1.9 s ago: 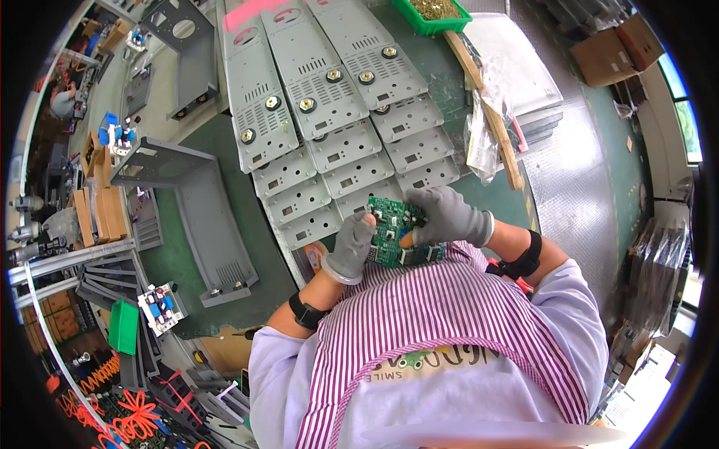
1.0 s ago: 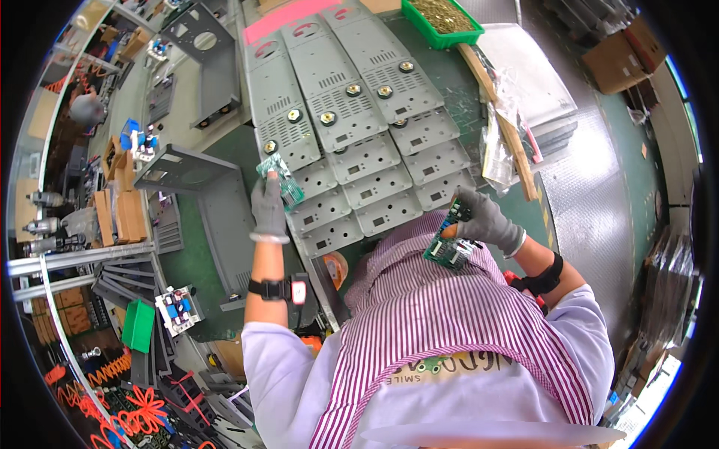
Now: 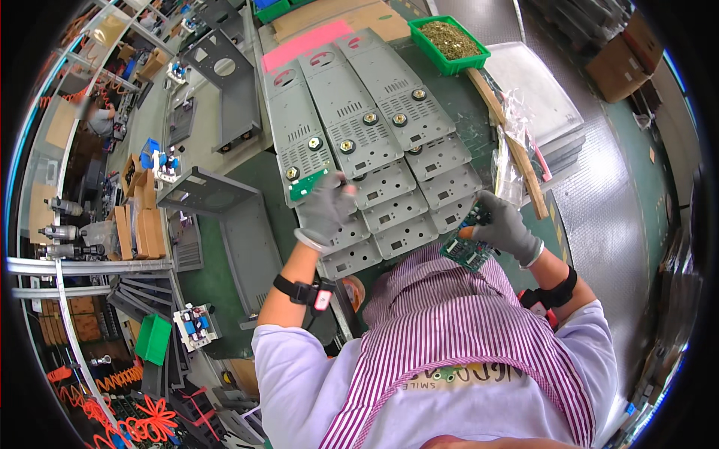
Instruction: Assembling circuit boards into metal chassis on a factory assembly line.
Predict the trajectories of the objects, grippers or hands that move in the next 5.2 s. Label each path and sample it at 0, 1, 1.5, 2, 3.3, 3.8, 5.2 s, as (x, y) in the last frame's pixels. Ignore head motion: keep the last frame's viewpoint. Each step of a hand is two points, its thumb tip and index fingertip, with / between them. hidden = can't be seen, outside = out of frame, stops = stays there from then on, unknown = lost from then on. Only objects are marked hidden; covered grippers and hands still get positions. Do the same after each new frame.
green circuit board: (461, 237) (439, 263) (439, 267) (337, 220) (321, 209) stops
green circuit board: (479, 247) (469, 264) (467, 261) (466, 231) (438, 237) (343, 227) (339, 228)
left hand: (354, 192)/(348, 184) (429, 245)/(441, 247) (422, 239)/(448, 246) (308, 214)/(328, 211) (421, 246)/(423, 237) (342, 243)/(335, 235) (337, 246)/(334, 234)
right hand: (462, 238)/(471, 208) (456, 258)/(441, 248) (461, 254)/(434, 251) (466, 221)/(452, 222) (428, 237)/(419, 228) (461, 225)/(449, 219) (488, 211)/(475, 211)

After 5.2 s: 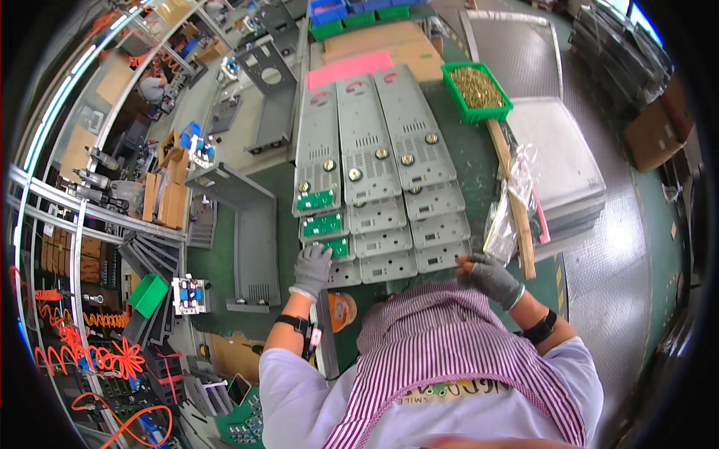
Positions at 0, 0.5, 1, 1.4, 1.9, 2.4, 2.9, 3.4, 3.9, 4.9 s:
green circuit board: hidden hidden (290, 433) (292, 429) (311, 434) (309, 416) (318, 413) (353, 389) (389, 359) (329, 301)
green circuit board: hidden hidden (301, 431) (303, 427) (303, 424) (308, 409) (333, 407) (375, 387) (409, 357) (427, 312)
green circuit board: hidden hidden (311, 429) (315, 425) (296, 409) (312, 399) (353, 399) (400, 387) (430, 358) (443, 324)
left hand: (329, 263)/(329, 251) (295, 382)/(287, 379) (292, 437)/(294, 445) (303, 434)/(303, 443) (296, 429)/(282, 418) (286, 423)/(293, 409) (303, 404)/(319, 403) (340, 373)/(355, 380) (374, 334)/(404, 334) (310, 279)/(330, 285)
right hand: (468, 264)/(458, 261) (431, 270)/(423, 271) (389, 309)/(383, 309) (344, 360)/(343, 355) (287, 398)/(277, 387) (288, 384)/(291, 384) (325, 414)/(314, 389) (372, 387)/(367, 361) (409, 362)/(396, 331) (438, 303)/(441, 287)

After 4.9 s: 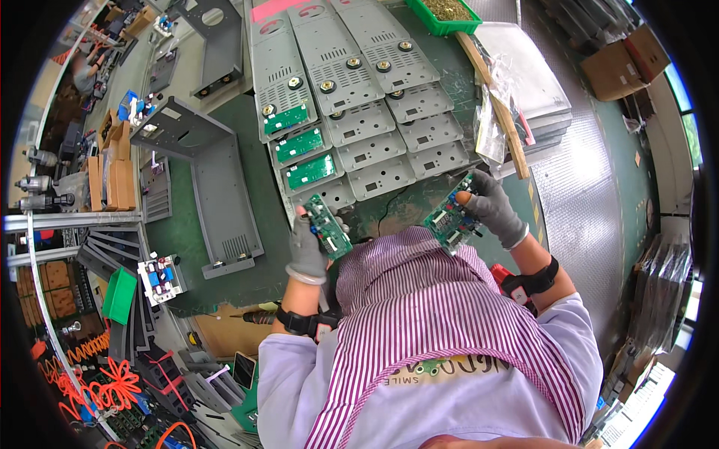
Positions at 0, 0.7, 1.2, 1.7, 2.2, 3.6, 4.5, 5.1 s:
green circuit board: (327, 227) (319, 200) stops
green circuit board: (446, 213) (452, 230) (446, 221) (425, 217) (420, 230) (351, 90) stops
green circuit board: (463, 226) (468, 242) (465, 234) (453, 224) (445, 234) (503, 229) (487, 196) (430, 178)
left hand: (299, 205)/(323, 209) (338, 203)/(331, 182) (366, 210)/(361, 191) (413, 200)/(427, 206) (422, 213)/(425, 216) (353, 96)/(349, 82) (439, 171)/(439, 163) (409, 184)/(414, 180)
right hand: (460, 199)/(455, 185) (460, 218)/(461, 206) (449, 213)/(453, 194) (449, 224)/(431, 205) (433, 224)/(422, 217) (507, 217)/(501, 214) (487, 189)/(478, 184) (457, 200)/(438, 186)

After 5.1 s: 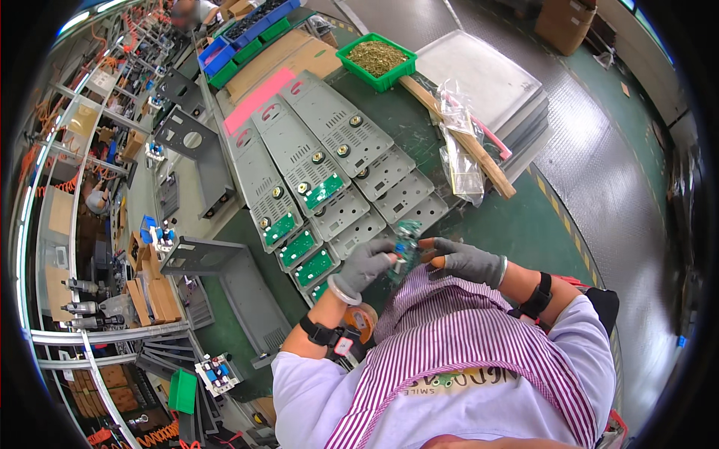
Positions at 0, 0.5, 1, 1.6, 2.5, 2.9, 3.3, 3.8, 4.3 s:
green circuit board: (403, 249) (342, 206) (339, 217) stops
green circuit board: hidden hidden hidden hidden (389, 438) outside (401, 358) (415, 286) (406, 267)
green circuit board: hidden hidden hidden hidden (401, 430) outside (416, 355) (441, 274) (422, 264)
green circuit board: hidden hidden hidden hidden (413, 421) outside (429, 346) (465, 262) (439, 264)
left hand: (391, 258)/(397, 250) (340, 221)/(336, 216) (351, 245)/(344, 234) (354, 418)/(345, 422) (413, 437)/(393, 438) outside (399, 351)/(381, 336) (415, 279)/(419, 269) (441, 245)/(444, 239)
right hand: (435, 258)/(420, 247) (460, 244)/(449, 245) (459, 238)/(448, 240) (405, 285)/(399, 291) (385, 364)/(381, 365) (372, 379)/(364, 377) (401, 343)/(383, 330) (463, 239)/(449, 232) (445, 273)/(440, 244)

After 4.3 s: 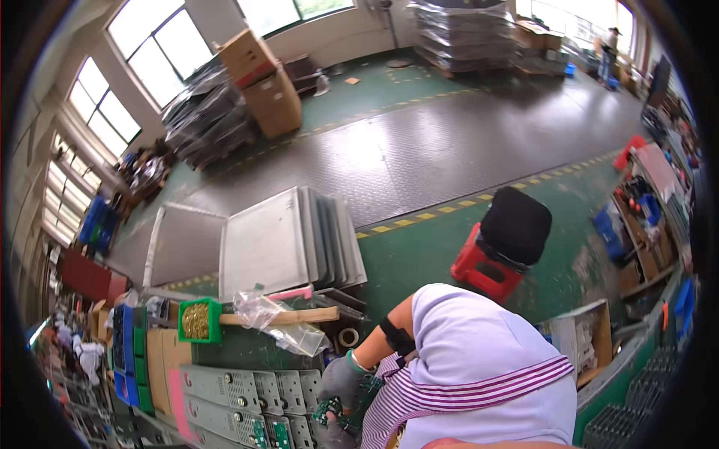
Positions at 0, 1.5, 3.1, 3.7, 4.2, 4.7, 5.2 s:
green circuit board: (333, 424) (344, 422) (296, 423) (298, 424) (295, 434) stops
green circuit board: (339, 413) (356, 410) (370, 377) (368, 382) (357, 400) (357, 389) (347, 389)
green circuit board: (349, 401) (370, 399) (386, 371) (383, 375) (371, 386) (363, 373) (359, 382)
left hand: (336, 392)/(340, 382) (342, 396)/(357, 382) (308, 425)/(299, 422) (316, 425)/(300, 418) (338, 398)/(349, 388) (344, 384)/(348, 375) (319, 380)/(347, 367)
right hand: (352, 406)/(333, 394) (363, 416)/(347, 404) (366, 375)/(355, 358) (364, 380)/(349, 361) (347, 386)/(326, 366) (357, 383)/(346, 381) (347, 387)/(342, 382)

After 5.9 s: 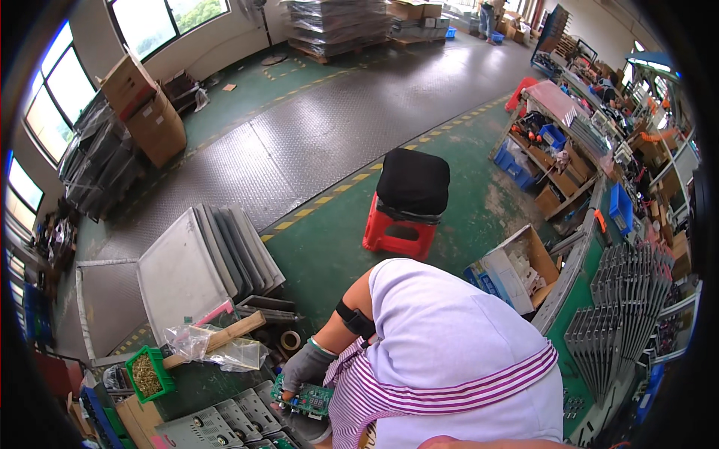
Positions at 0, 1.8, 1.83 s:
green circuit board: (300, 404) (287, 426) (286, 428)
green circuit board: (306, 393) (282, 382) (285, 378)
left hand: (267, 401)/(281, 379) (264, 431)/(270, 413) (264, 434)/(269, 416)
right hand: (291, 403)/(287, 409) (281, 391)/(278, 388) (281, 385)/(279, 382)

